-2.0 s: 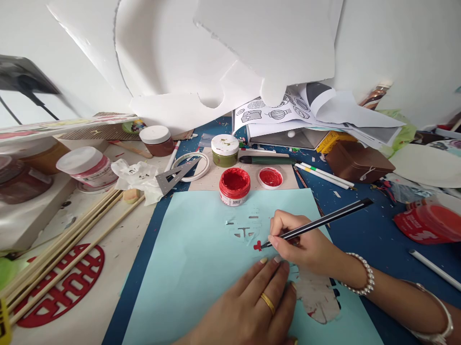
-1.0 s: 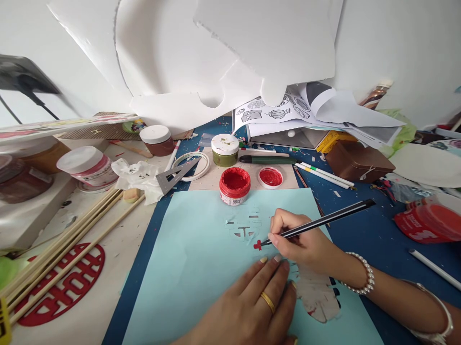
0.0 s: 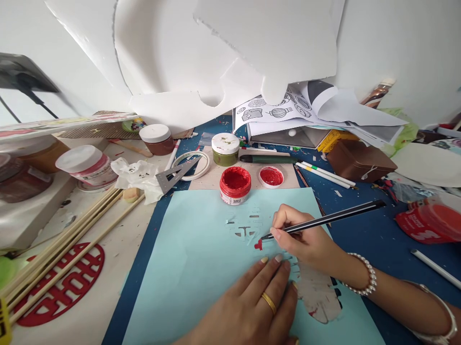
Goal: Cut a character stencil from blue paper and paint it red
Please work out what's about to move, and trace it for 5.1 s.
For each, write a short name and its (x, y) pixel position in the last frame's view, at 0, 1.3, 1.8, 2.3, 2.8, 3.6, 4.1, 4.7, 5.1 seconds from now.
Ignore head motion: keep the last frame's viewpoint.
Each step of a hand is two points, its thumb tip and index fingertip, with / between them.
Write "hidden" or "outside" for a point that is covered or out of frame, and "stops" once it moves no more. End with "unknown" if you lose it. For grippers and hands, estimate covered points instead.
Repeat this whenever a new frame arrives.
black paintbrush: (322, 220) (318, 224) (321, 223) (322, 221) (359, 197) (245, 159) (327, 156) (311, 217) (309, 218)
left hand: (303, 335)/(296, 291) (304, 333)/(296, 290) (302, 335)/(296, 290) (302, 335)/(296, 291) (291, 320)/(294, 290) (292, 316)/(294, 289) (303, 341)/(297, 293) (302, 338)/(295, 289) (302, 337)/(295, 290)
right hand: (272, 232)/(282, 239) (272, 240)/(282, 245) (274, 238)/(284, 244) (274, 237)/(285, 242) (291, 196)/(286, 197) (230, 164)/(237, 169) (276, 158)/(282, 173) (275, 226)/(287, 236) (274, 229)/(286, 237)

